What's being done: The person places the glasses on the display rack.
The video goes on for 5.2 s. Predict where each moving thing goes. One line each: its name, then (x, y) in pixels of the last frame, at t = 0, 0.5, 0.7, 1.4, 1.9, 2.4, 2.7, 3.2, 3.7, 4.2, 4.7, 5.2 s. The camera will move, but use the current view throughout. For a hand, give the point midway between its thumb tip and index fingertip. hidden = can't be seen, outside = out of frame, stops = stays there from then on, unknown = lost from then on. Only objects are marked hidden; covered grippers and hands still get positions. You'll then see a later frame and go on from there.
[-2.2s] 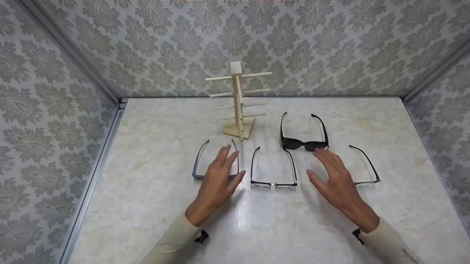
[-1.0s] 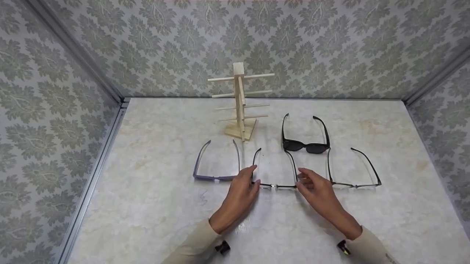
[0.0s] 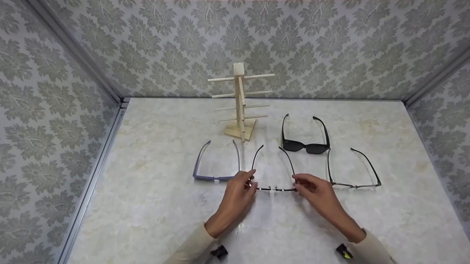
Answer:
black half-rim eyeglasses: (273, 189) (271, 186) (270, 183) (263, 171) (257, 164) (251, 157) (249, 153) (247, 147) (245, 141) (243, 137) stops
left hand: (252, 175) (247, 173) (246, 171) (238, 160) (231, 154) (228, 148) (225, 144) (223, 138) (220, 132) (219, 129) stops
right hand: (289, 180) (288, 175) (287, 173) (281, 161) (273, 154) (268, 147) (265, 144) (262, 137) (259, 131) stops

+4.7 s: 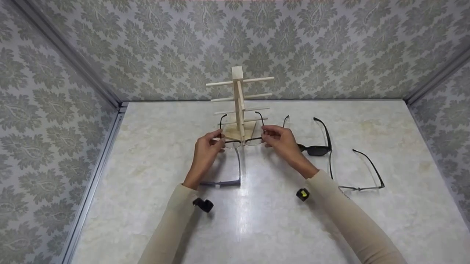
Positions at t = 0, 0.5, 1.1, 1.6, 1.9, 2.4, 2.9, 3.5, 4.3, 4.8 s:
left hand: (219, 133) (218, 132) (210, 139) (210, 149) (210, 153) (203, 160) (196, 164) (196, 166) stops
right hand: (257, 131) (259, 131) (261, 144) (262, 152) (260, 158) (254, 166) (247, 170) (242, 171) (238, 171) (236, 173)

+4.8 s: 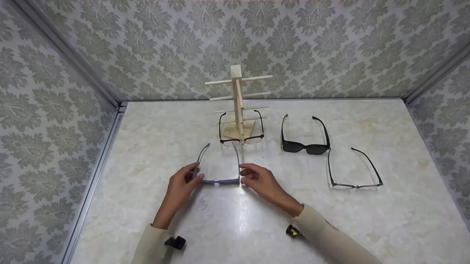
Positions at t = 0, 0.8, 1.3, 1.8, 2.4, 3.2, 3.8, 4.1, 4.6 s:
blue-framed glasses: (217, 182) (217, 185) (209, 187) (204, 185) (210, 182) (225, 173) (233, 166) (236, 163) (240, 157)
left hand: (197, 167) (196, 170) (188, 175) (181, 174) (187, 170) (202, 162) (211, 154) (213, 150) (216, 145)
right hand: (236, 172) (232, 174) (225, 173) (221, 171) (228, 169) (244, 160) (253, 155) (256, 151) (260, 145)

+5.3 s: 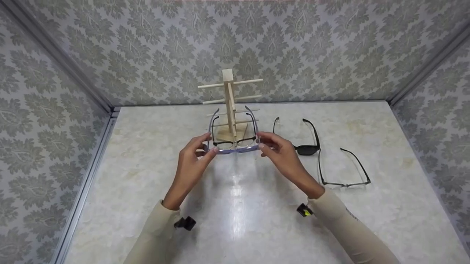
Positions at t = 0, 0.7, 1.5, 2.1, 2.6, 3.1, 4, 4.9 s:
blue-framed glasses: (234, 150) (236, 144) (235, 141) (234, 133) stops
left hand: (211, 139) (213, 134) (212, 128) (211, 124) (211, 122) (211, 121) (204, 130) (220, 149)
right hand: (254, 138) (254, 132) (253, 126) (252, 121) (252, 119) (252, 119) (272, 126) (293, 141)

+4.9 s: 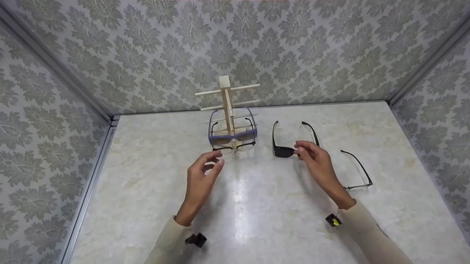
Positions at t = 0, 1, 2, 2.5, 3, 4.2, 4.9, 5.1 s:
thin dark metal-framed eyeglasses: (348, 188) (348, 188) (348, 188) (348, 188) (346, 187) (349, 184) (336, 180) (330, 178)
left hand: (219, 155) (255, 166) (284, 172) (302, 178) (314, 182) (328, 182) (314, 171) (308, 170)
right hand: (292, 145) (323, 154) (359, 165) (361, 170) (361, 175) (363, 175) (354, 170) (347, 169)

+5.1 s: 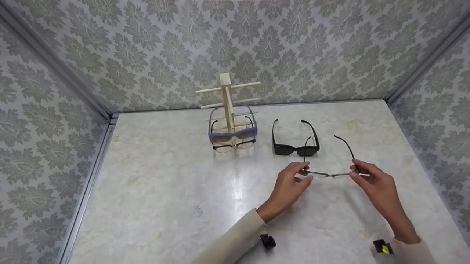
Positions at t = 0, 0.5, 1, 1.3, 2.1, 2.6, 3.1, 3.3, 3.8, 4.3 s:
thin dark metal-framed eyeglasses: (330, 175) (320, 174) (308, 172) (302, 171) (283, 165) (274, 164) (264, 162) (259, 161) (244, 156) (238, 148)
left hand: (308, 167) (296, 165) (284, 163) (278, 162) (257, 156) (248, 157) (237, 155) (231, 154) (216, 150) (210, 141)
right hand: (347, 167) (336, 165) (325, 163) (319, 161) (302, 154) (293, 152) (284, 149) (280, 147) (265, 140) (258, 132)

